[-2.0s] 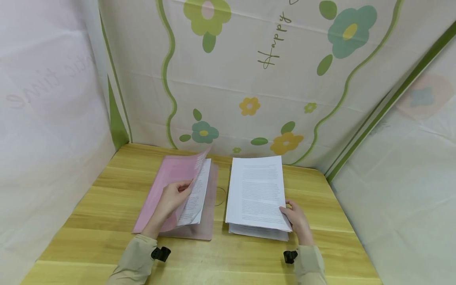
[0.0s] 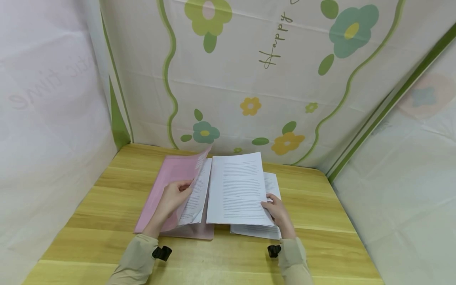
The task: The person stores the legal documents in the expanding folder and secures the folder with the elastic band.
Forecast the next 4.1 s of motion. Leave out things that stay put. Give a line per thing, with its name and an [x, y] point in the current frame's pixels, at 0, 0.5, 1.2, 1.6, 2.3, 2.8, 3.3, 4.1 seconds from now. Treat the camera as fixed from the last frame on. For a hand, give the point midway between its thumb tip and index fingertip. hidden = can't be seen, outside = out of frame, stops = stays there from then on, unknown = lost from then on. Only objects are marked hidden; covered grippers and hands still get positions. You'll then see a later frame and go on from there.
stack of printed documents: [238, 188] [234, 189] [229, 190] [228, 191] [223, 190] [221, 191] [218, 190] [215, 192]
right hand: [262, 202] [258, 201] [253, 202] [252, 203] [246, 201] [245, 201] [241, 202] [236, 201]

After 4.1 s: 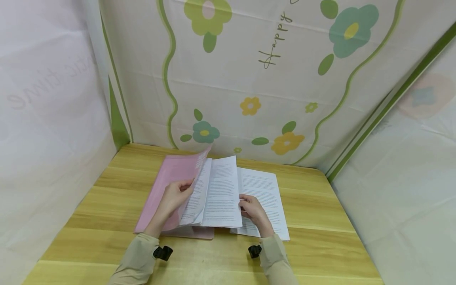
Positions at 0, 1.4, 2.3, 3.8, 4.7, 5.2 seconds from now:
right hand: [236, 201] [229, 201] [224, 199] [213, 200] [208, 200] [207, 201]

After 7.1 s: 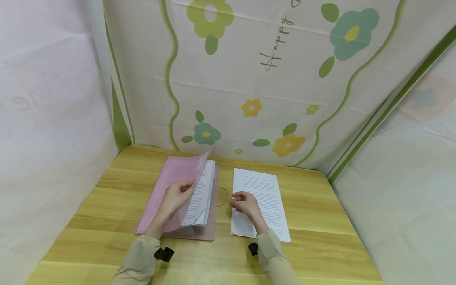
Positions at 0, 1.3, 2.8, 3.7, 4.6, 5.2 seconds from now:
right hand: [231, 201] [270, 207] [279, 215] [278, 216] [280, 214] [283, 214]

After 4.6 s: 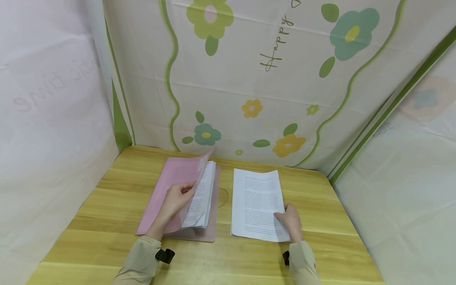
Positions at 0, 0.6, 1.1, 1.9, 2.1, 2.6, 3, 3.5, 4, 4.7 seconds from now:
stack of printed documents: [259, 203] [257, 203] [258, 199] [255, 197] [253, 196] [248, 194] [244, 194] [245, 194] [240, 194] [234, 192]
right hand: [280, 214] [283, 214] [282, 212] [279, 210] [278, 209] [272, 207] [268, 206] [268, 208] [264, 207] [257, 203]

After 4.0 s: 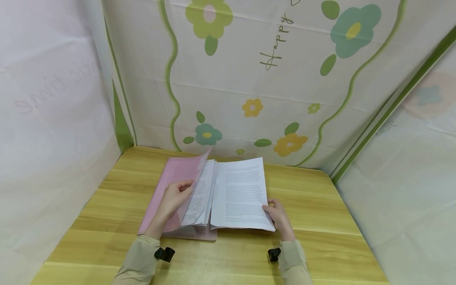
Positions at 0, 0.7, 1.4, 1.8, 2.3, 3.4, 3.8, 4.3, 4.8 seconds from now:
stack of printed documents: [241, 194] [235, 191] [230, 195] [229, 194] [222, 195] [219, 195] [218, 194] [215, 194] [214, 194]
right hand: [265, 206] [258, 203] [254, 206] [254, 207] [246, 204] [243, 204] [241, 202] [236, 200] [233, 200]

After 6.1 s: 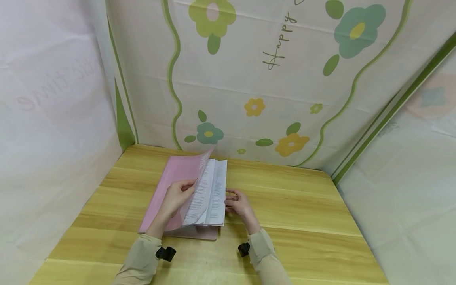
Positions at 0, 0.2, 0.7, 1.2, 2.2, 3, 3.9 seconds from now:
left hand: [194, 185] [194, 185] [193, 185] [193, 184] [195, 186] [207, 198] [213, 216]
right hand: [224, 198] [223, 198] [219, 197] [216, 197] [211, 199] [229, 201] [231, 198]

